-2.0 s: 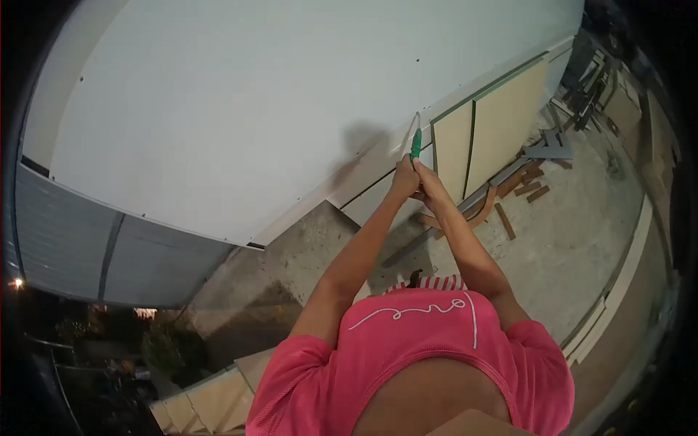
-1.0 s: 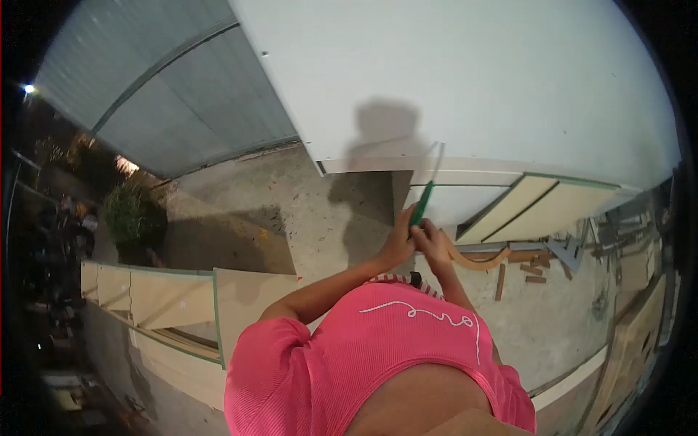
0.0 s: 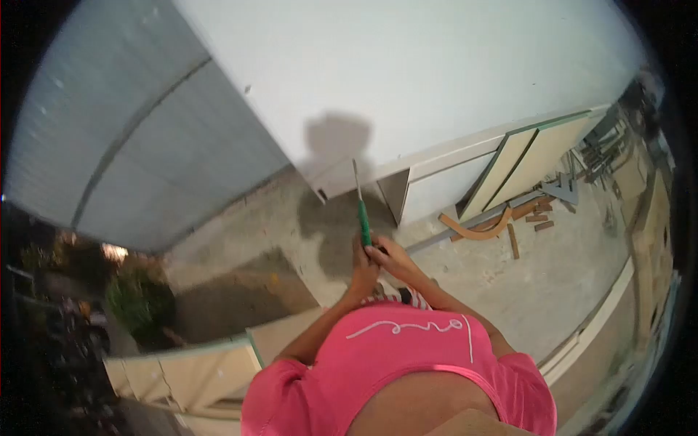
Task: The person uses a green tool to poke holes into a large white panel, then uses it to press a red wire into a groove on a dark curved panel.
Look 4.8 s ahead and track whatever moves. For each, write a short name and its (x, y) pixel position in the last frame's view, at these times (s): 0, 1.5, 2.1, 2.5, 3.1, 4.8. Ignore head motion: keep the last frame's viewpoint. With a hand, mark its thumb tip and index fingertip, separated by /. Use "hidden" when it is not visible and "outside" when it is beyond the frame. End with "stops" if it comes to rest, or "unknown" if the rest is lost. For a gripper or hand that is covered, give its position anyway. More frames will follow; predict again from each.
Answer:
green air blow gun with metal nozzle: (365, 228) hidden hidden hidden hidden (621, 48)
left hand: (378, 248)/(370, 233) outside unknown
right hand: (369, 252)/(370, 239) outside unknown

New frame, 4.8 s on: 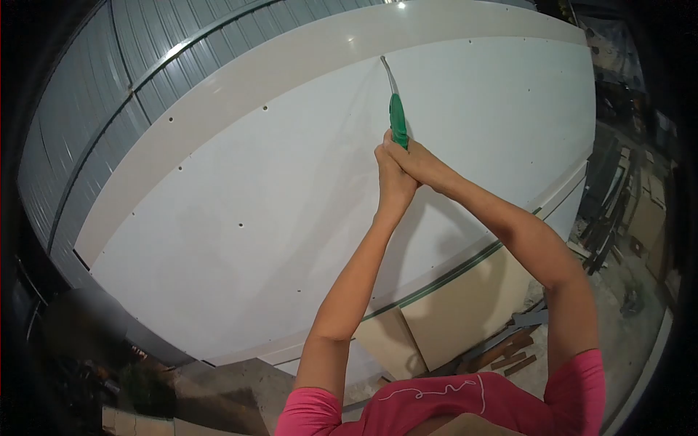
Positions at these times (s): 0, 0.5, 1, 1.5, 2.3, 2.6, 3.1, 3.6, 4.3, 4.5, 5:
green air blow gun with metal nozzle: (399, 128) (459, 105) (504, 91) (536, 82) (550, 71) (566, 93) (565, 127) (568, 122) (555, 38) (562, 39) (584, 60)
left hand: (419, 153)/(401, 136) (448, 138)/(445, 135) (548, 148)/(540, 137) (551, 102)/(540, 95) (561, 85)/(557, 83) (573, 109)/(565, 97) (576, 140)/(566, 128) (576, 133)/(567, 123) (563, 50)/(559, 53) (569, 53)/(565, 55) (590, 73)/(588, 75)
right hand: (384, 138)/(387, 155) (500, 172)/(482, 183) (529, 145)/(526, 147) (536, 90)/(531, 95) (549, 74)/(543, 86) (571, 99)/(563, 104) (572, 135)/(560, 142) (578, 128)/(564, 132) (559, 43)/(555, 57) (568, 45)/(564, 59) (586, 62)/(584, 75)

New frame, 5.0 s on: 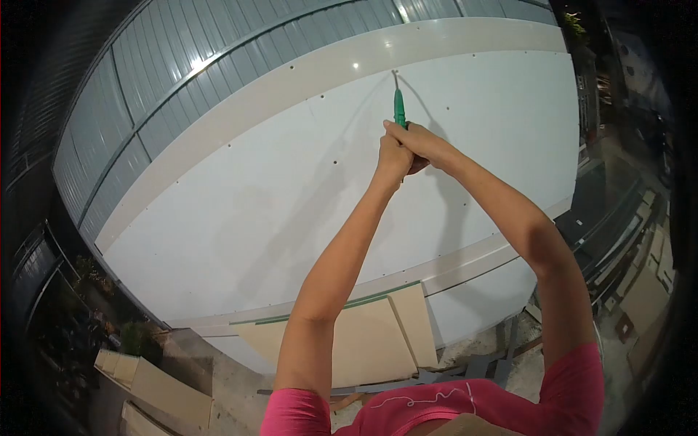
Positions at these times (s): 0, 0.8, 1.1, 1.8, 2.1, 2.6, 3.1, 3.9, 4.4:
green air blow gun with metal nozzle: (399, 113) (434, 77) (439, 74) (453, 93) (478, 166) (469, 170) (480, 227) (448, 257) (402, 274)
left hand: (415, 136)/(416, 139) (446, 130)/(414, 95) (470, 132)/(449, 101) (482, 161)/(471, 125) (494, 242)/(482, 207) (490, 246)/(479, 213) (498, 302)/(492, 274) (476, 319)/(464, 297) (436, 323)/(425, 307)
right hand: (388, 122)/(397, 144) (425, 83)/(424, 97) (432, 76)/(434, 90) (445, 98)/(445, 109) (469, 169)/(464, 174) (462, 172)/(459, 179) (474, 229)/(471, 231) (440, 263)/(444, 264) (394, 281)/(402, 279)

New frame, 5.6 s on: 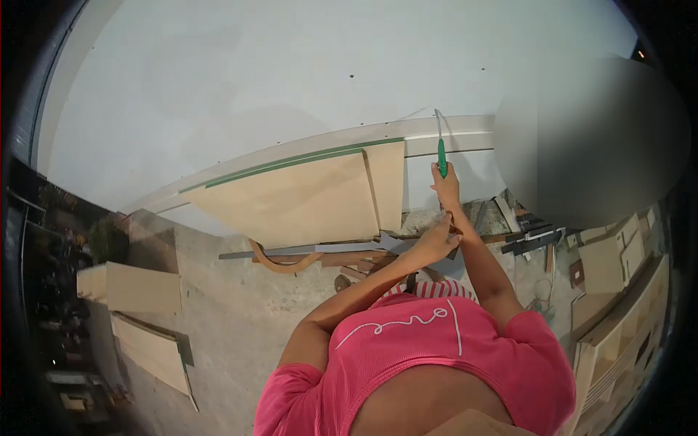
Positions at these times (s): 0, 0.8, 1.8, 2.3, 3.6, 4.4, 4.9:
green air blow gun with metal nozzle: (442, 162) (458, 172) (559, 214) (598, 170) hidden hidden hidden
left hand: (458, 238)/(448, 212) (471, 244)/(465, 225) (552, 262)/(552, 258) (607, 208)/(603, 210) (662, 150)/(660, 128) (657, 144)/(653, 119) (656, 141)/(650, 117)
right hand: (433, 165)/(436, 167) (453, 172)/(453, 176) (556, 212)/(556, 214) (597, 169)/(592, 168) unknown

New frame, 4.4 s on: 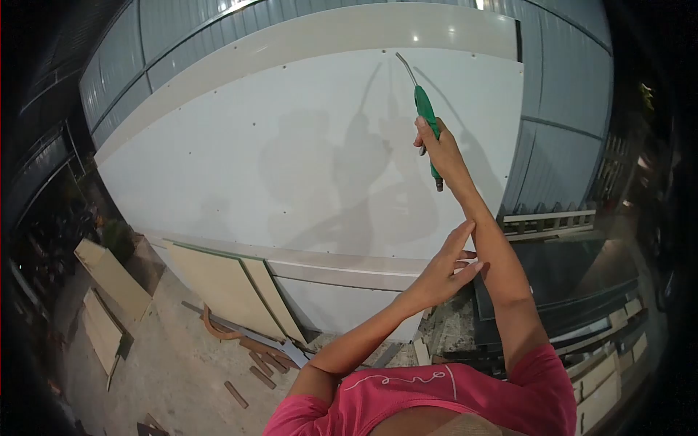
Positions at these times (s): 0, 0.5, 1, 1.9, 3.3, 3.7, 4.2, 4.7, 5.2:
green air blow gun with metal nozzle: (428, 116) (412, 118) (497, 234) (478, 221) (442, 274) (479, 296) (489, 285) (475, 296) (446, 293)
left hand: (478, 265)/(471, 221) (452, 261)/(447, 220) (475, 334)/(481, 310) (474, 330)/(484, 301) (425, 316)/(432, 296) (454, 327)/(460, 308) (482, 324)/(482, 307) (486, 336)/(482, 319) (477, 334)/(473, 316)
right hand: (420, 119)/(420, 130) (404, 118)/(402, 131) (491, 235)/(486, 232) (468, 226)/(466, 220) (434, 279)/(440, 273) (470, 299)/(476, 297) (484, 288)/(486, 287) (471, 299)/(475, 300) (444, 298)/(448, 291)

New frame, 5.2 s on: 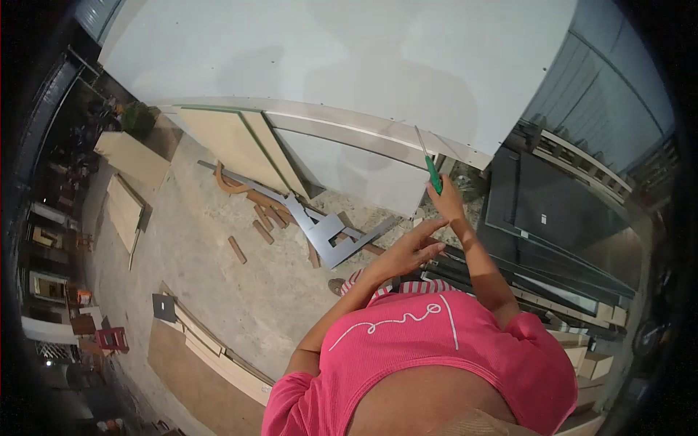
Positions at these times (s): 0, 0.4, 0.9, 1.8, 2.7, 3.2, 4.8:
green air blow gun with metal nozzle: (435, 178) (399, 160) (335, 134) (279, 103) (178, 12) (186, 2) outside
left hand: (441, 247)/(446, 221) (362, 227)/(362, 205) (304, 219)/(308, 199) (229, 210)/(236, 196) (208, 158)/(209, 133) (226, 131)/(223, 95) (302, 156)/(319, 134)
right hand: (430, 183)/(440, 177) (392, 166)/(403, 165) (328, 142)/(341, 138) (272, 109)/(285, 105) (162, 24)/(190, 11) (169, 12)/(197, 1) outside

